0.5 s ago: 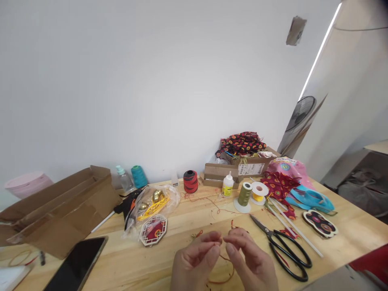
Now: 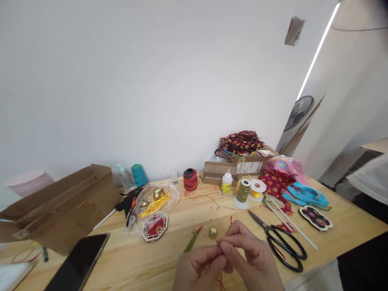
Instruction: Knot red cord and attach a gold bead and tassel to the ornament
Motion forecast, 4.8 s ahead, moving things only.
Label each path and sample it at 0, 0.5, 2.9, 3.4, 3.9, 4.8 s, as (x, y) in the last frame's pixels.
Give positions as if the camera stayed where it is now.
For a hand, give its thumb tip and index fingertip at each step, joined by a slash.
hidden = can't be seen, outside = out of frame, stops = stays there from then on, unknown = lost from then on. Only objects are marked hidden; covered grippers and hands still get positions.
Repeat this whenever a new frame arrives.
thin red cord: (221, 280) (221, 281) hidden hidden hidden outside
white glue bottle with yellow label: (227, 183) (227, 183) (224, 179) (212, 187) (210, 222) (218, 258)
right hand: (222, 243)/(214, 243) (224, 245)/(218, 247) (219, 180)/(226, 174) (207, 189)/(210, 179) (221, 208)/(206, 204) (230, 236)/(214, 228)

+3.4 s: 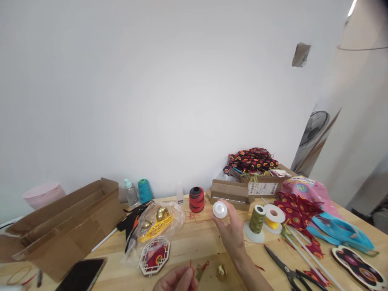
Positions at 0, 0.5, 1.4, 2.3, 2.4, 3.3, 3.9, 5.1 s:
white glue bottle with yellow label: (221, 213) (220, 255) (232, 277) (243, 246) (241, 244) (218, 249) (190, 225) (181, 212)
right hand: (215, 213)/(219, 201) (232, 244)/(215, 238) outside/(224, 279) outside outside outside outside outside

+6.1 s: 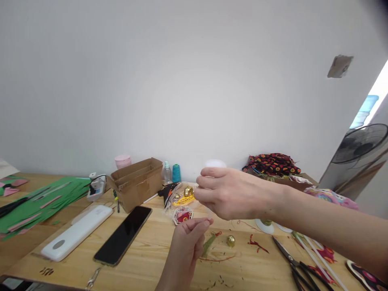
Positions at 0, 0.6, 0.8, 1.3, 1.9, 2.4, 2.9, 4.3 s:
thin red cord: (217, 259) (217, 247) (216, 252) (220, 247) (219, 243) (221, 247) (220, 246) (208, 253)
white glue bottle with yellow label: (215, 167) (219, 169) (221, 167) (226, 166) (223, 172) (223, 174) (231, 171) (248, 205)
left hand: (211, 220)/(210, 230) (215, 218)/(212, 229) (215, 217)/(211, 229) (214, 216)/(211, 226) (216, 218)/(207, 230) (220, 217)/(212, 229) (219, 211)/(220, 219) (209, 214)/(212, 218)
right hand: (205, 201)/(219, 207) (212, 201)/(221, 207) (213, 200)/(221, 205) (214, 198)/(219, 202) (217, 203)/(220, 207) (221, 203)/(224, 207) (225, 196)/(226, 197) (238, 206)/(239, 197)

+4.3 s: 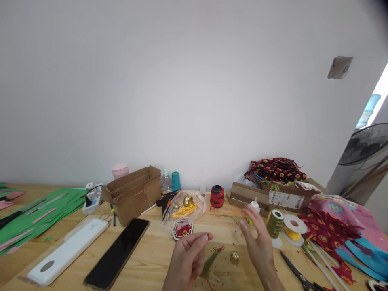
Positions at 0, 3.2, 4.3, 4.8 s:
thin red cord: (209, 283) hidden (222, 277) (226, 273)

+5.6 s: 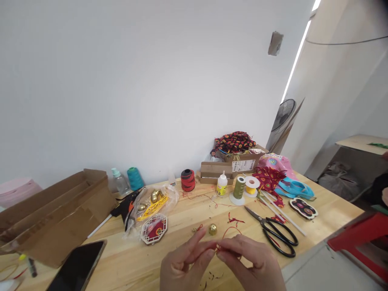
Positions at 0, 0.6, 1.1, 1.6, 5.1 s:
thin red cord: (230, 230) (213, 249) (216, 248) (216, 245) (243, 237)
left hand: (214, 249)/(205, 229) (215, 245)/(207, 230) (216, 243)/(208, 228) (212, 242)/(204, 228) (212, 247)/(212, 238)
right hand: (220, 252)/(213, 247) (217, 252)/(211, 251) (222, 245)/(221, 231) (217, 242)/(198, 247) (244, 239)/(241, 241)

